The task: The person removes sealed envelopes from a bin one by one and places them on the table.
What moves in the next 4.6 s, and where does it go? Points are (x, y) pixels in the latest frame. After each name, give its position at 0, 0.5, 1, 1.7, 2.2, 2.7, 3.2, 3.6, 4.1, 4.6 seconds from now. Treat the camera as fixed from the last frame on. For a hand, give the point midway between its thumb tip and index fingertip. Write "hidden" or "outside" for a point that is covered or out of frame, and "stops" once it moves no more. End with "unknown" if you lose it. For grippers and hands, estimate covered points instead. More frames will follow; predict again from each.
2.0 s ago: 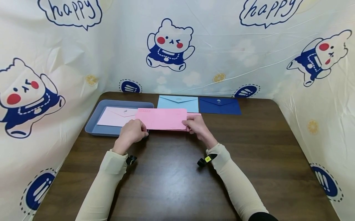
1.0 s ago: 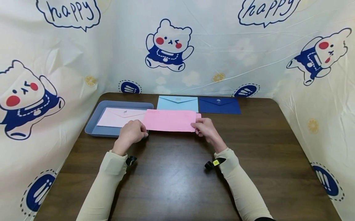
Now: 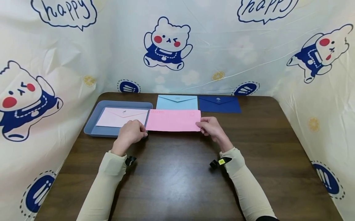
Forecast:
bright pink envelope: (174, 120) (180, 120) (186, 121) (192, 121) (195, 121) (200, 122) (207, 123) (210, 123) (215, 124) (219, 124)
right hand: (192, 124) (197, 123) (203, 124) (209, 124) (212, 126) (217, 126) (223, 128) (227, 128) (231, 130) (235, 131)

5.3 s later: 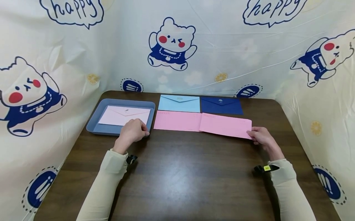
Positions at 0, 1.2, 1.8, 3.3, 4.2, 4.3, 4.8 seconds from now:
right hand: (242, 133) (246, 133) (247, 135) (248, 132) (230, 140) (229, 140) (226, 144)

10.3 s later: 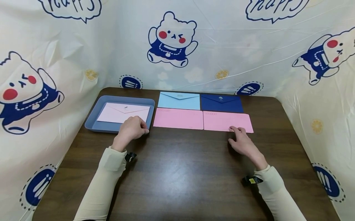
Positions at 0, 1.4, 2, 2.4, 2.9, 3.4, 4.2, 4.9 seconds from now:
left hand: (142, 132) (138, 129) (127, 122) (120, 117) (107, 111) (102, 112) stops
right hand: (225, 133) (216, 127) (204, 123) (195, 120) (183, 117) (172, 119) (149, 119) (134, 115)

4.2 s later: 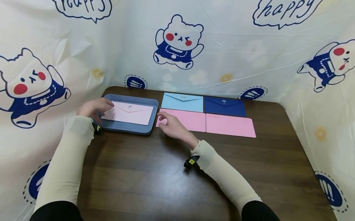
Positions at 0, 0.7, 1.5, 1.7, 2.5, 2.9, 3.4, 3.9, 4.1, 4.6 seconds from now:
right hand: (153, 119) (139, 114) (138, 114) (138, 115) (143, 109) (140, 110) (139, 110) (139, 111) stops

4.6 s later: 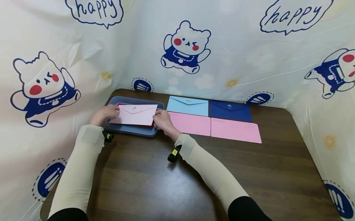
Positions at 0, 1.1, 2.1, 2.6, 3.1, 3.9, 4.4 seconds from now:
pale pink envelope: (133, 115) (134, 114) (138, 115) (141, 116) (146, 116) (153, 118) (158, 119)
left hand: (112, 111) (111, 109) (115, 110) (118, 112) (122, 113) (139, 128) (149, 134)
right hand: (147, 115) (149, 115) (152, 118) (155, 119) (160, 119) (168, 122) (173, 124)

